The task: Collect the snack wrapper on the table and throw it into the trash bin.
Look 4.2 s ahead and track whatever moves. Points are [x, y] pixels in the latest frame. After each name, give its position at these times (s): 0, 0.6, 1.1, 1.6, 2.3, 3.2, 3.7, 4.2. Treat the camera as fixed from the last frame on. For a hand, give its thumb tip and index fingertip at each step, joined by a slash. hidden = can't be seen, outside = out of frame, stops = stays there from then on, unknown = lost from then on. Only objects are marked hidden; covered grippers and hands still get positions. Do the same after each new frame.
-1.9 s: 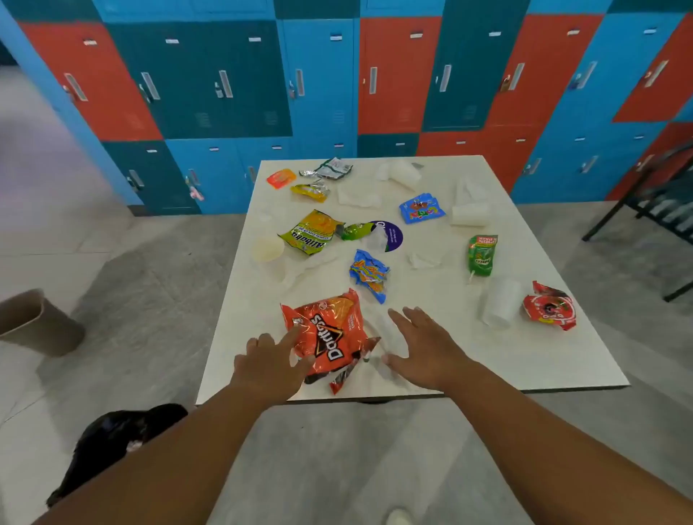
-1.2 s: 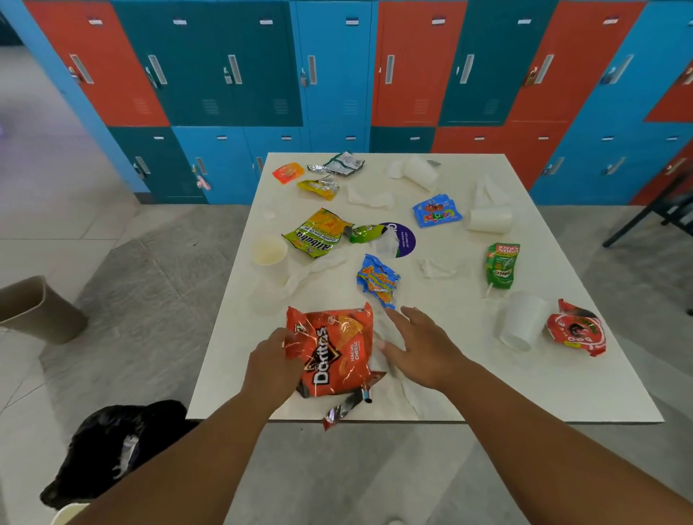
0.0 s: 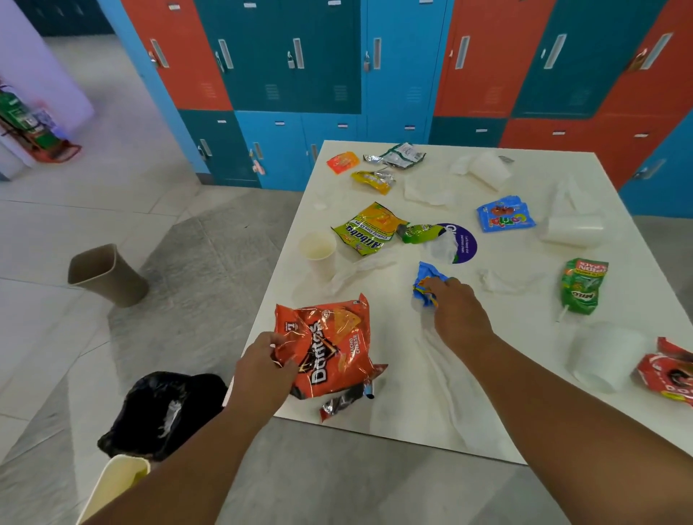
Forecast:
red Doritos bag: [326, 346] [288, 374] [187, 458] outside outside outside [96, 518] outside
crumpled blue and orange wrapper: [429, 284] [387, 317] [327, 380] [228, 451] [134, 492] [117, 493] [120, 490] [110, 504]
left hand: [296, 357]/[287, 342] [257, 378]/[245, 359] [170, 448]/[153, 438] outside outside outside outside outside
right hand: [443, 309]/[428, 288] [404, 357]/[387, 321] [337, 439]/[320, 396] [233, 512]/[210, 474] [130, 524]/[110, 504] [115, 506]/[99, 497] [118, 500]/[104, 492] [107, 512]/[92, 506]

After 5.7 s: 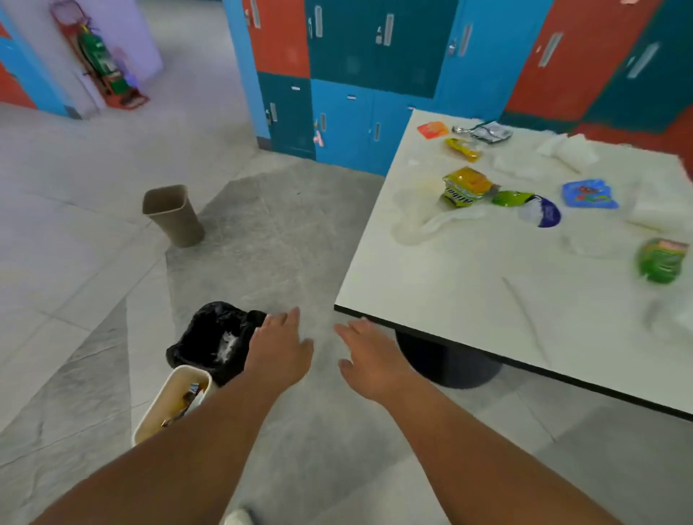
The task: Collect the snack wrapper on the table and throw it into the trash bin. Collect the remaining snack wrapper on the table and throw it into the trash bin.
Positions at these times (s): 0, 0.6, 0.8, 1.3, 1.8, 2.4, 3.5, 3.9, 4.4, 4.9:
green juice pouch with straw: [660, 260] [660, 260] [660, 260] [660, 260] [660, 260] [677, 256] [642, 230] [645, 224] [638, 229] [653, 236]
left hand: [309, 333]/[292, 303] [597, 299]/[577, 240] [680, 299]/[661, 237] outside/[690, 235] outside/[685, 231] outside/[677, 245] [646, 181]/[644, 190] [597, 186]/[593, 183] [588, 191]/[578, 198] [588, 197]/[583, 191]
right hand: [340, 356]/[337, 321] [661, 347]/[686, 295] outside outside outside outside [673, 223]/[665, 210] [677, 217]/[668, 203] [664, 227]/[659, 211] [682, 228]/[675, 216]

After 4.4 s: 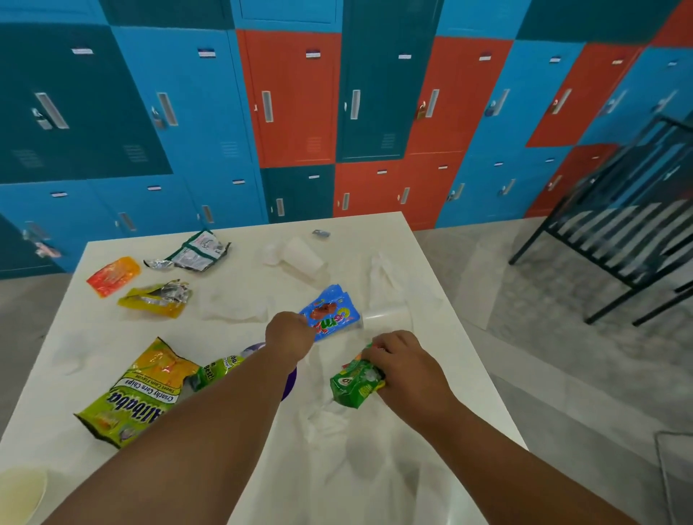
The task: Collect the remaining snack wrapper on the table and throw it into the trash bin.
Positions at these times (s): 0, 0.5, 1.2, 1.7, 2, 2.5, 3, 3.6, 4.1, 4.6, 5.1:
green juice pouch with straw: [356, 382] [370, 394] [319, 383] [296, 384] [281, 394] [280, 396] [274, 377] [253, 389] [237, 373] [213, 352] [206, 350]
flat blue candy wrapper: [328, 312] [328, 318] [316, 331] [277, 376] [266, 377] [267, 383] [256, 362] [245, 375] [239, 357] [218, 339] [208, 338]
yellow-green Alibaba chip bag: [139, 393] [139, 393] [139, 393] [139, 393] [139, 393] [133, 392] [181, 351] [229, 340] [201, 350] [188, 323] [184, 327]
left hand: [306, 324]/[303, 329] [310, 331]/[304, 321] [309, 349]/[305, 350] [255, 367]/[262, 357] [165, 375]/[168, 372] [212, 360]/[162, 364] [159, 336]/[159, 342] [220, 371]/[225, 367] [155, 339]/[173, 335] [136, 338]/[147, 323] [127, 299]/[141, 294]
right hand: [372, 383]/[363, 362] [386, 387]/[376, 370] [329, 376]/[329, 369] [313, 377]/[303, 371] [300, 383]/[292, 383] [288, 379]/[267, 370] [297, 367]/[274, 360] [270, 382]/[246, 360] [259, 364]/[238, 354] [223, 347]/[213, 333] [213, 350]/[203, 329]

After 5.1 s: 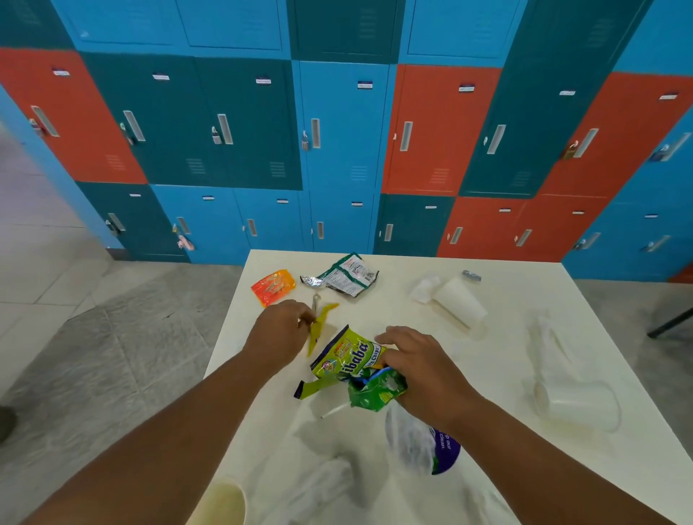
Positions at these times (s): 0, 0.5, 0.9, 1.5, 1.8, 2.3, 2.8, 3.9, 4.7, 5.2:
small red snack wrapper: hidden hidden hidden [376, 354] [373, 359] [388, 343] [389, 345] [418, 364] [411, 396] [417, 436]
green juice pouch with straw: [377, 391] [359, 392] [366, 366] [378, 333] [387, 311] [421, 309] [425, 294] [454, 309] [454, 329] [451, 366]
flat blue candy wrapper: [374, 376] [362, 375] [363, 350] [354, 321] [362, 311] [397, 302] [403, 285] hidden hidden hidden
yellow-green Alibaba chip bag: [346, 357] [314, 385] [327, 345] [328, 320] [334, 326] [370, 313] [389, 279] [405, 308] [414, 303] [422, 331]
small yellow and silver wrapper: [318, 323] [345, 357] [361, 333] [370, 309] hidden hidden hidden hidden hidden hidden
small orange wrapper: [273, 287] [273, 287] [279, 282] [279, 285] [298, 283] [351, 285] [395, 315] [413, 333] hidden hidden
green and white foil wrapper: [349, 275] [349, 275] [349, 275] [349, 275] [349, 275] [349, 275] [349, 275] [351, 290] [404, 339] [388, 358]
left hand: [302, 319]/[313, 315] [345, 347]/[349, 338] [272, 296]/[279, 293] [267, 294]/[261, 289] [300, 285]/[293, 293] [353, 282]/[351, 287] [386, 312]/[383, 305] [332, 294]/[335, 287] [381, 348]/[372, 331] [407, 377]/[374, 362]
right hand: [386, 394]/[377, 368] [368, 388]/[359, 367] [374, 361]/[359, 332] [359, 350]/[368, 329] [364, 346]/[365, 327] [383, 326]/[388, 321] [389, 314]/[396, 303] [420, 329]/[426, 318] [403, 353]/[405, 339] [415, 384]/[404, 359]

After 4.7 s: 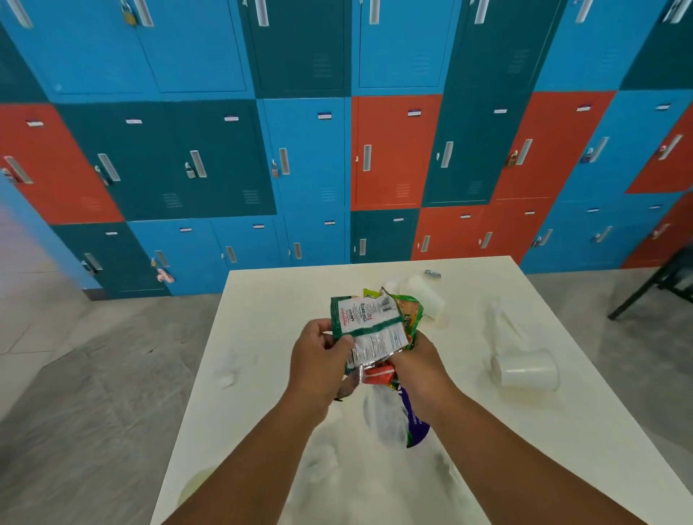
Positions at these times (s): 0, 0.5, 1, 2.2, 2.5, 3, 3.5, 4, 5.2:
small red snack wrapper: [378, 375] [382, 401] [478, 408] [547, 318] [550, 314] [557, 325] [570, 363] outside hidden
green juice pouch with straw: [408, 313] [404, 340] [500, 334] [567, 274] [571, 272] [578, 278] [592, 303] [527, 438] hidden
yellow-green Alibaba chip bag: [372, 294] [376, 312] [461, 307] [497, 298] [498, 295] [517, 287] [542, 276] [472, 406] hidden
green and white foil wrapper: [369, 327] [362, 351] [484, 366] [564, 266] [565, 264] [594, 260] [610, 312] outside hidden
tiny silver wrapper scrap: [432, 274] [432, 274] [432, 274] hidden hidden [554, 286] [545, 331] [462, 482] hidden
left hand: [349, 336]/[340, 322] [371, 355]/[343, 348] [398, 350]/[387, 357] [447, 289]/[442, 273] [449, 278]/[445, 272] [552, 282]/[554, 270] [542, 321]/[543, 313] [434, 492]/[381, 448] unknown
right hand: [368, 338]/[369, 327] [374, 356]/[367, 341] [467, 376]/[462, 351] [540, 298]/[536, 286] [543, 296]/[539, 284] [546, 297]/[539, 287] [556, 340]/[546, 316] [478, 505]/[473, 454] unknown

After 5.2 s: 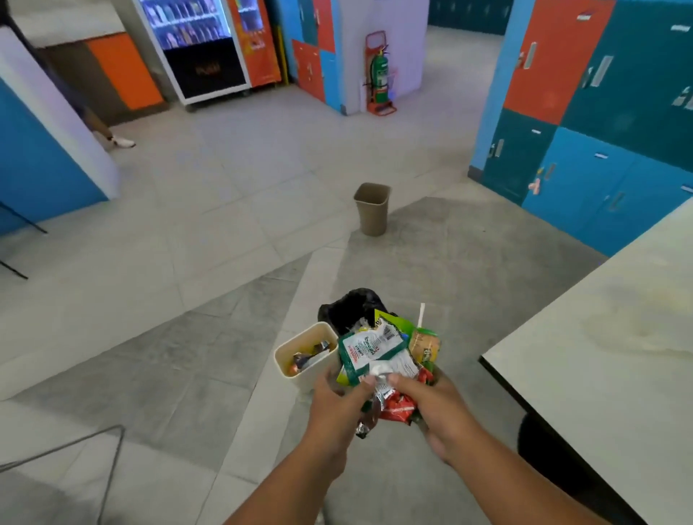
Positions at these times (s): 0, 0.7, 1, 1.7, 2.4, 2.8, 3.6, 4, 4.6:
small red snack wrapper: [398, 406] [297, 349] [301, 342] [307, 350] [301, 348] hidden hidden hidden hidden
green juice pouch with straw: [423, 346] [315, 326] [316, 326] [319, 337] [313, 349] stops
yellow-green Alibaba chip bag: [393, 322] [300, 313] [303, 315] [306, 327] hidden hidden hidden hidden hidden
green and white foil wrapper: [375, 350] [291, 335] [298, 334] [302, 343] [298, 350] [295, 357] [290, 352] stops
tiny silver wrapper scrap: [381, 371] [290, 335] [294, 332] hidden hidden hidden hidden hidden hidden
left hand: [373, 379]/[342, 366] [283, 337]/[273, 335] [290, 331]/[281, 320] [297, 344]/[302, 340] [297, 355]/[299, 351] [298, 365]/[298, 367] [296, 353]/[293, 345] [294, 350]/[291, 343] [278, 352]/[273, 335]
right hand: [384, 383]/[392, 360] [288, 343]/[293, 336] [294, 338]/[299, 333] [301, 348]/[305, 345] [303, 337]/[299, 344] [312, 348]/[313, 339] [309, 351]/[310, 345] [301, 352]/[304, 341] [284, 349]/[292, 330]

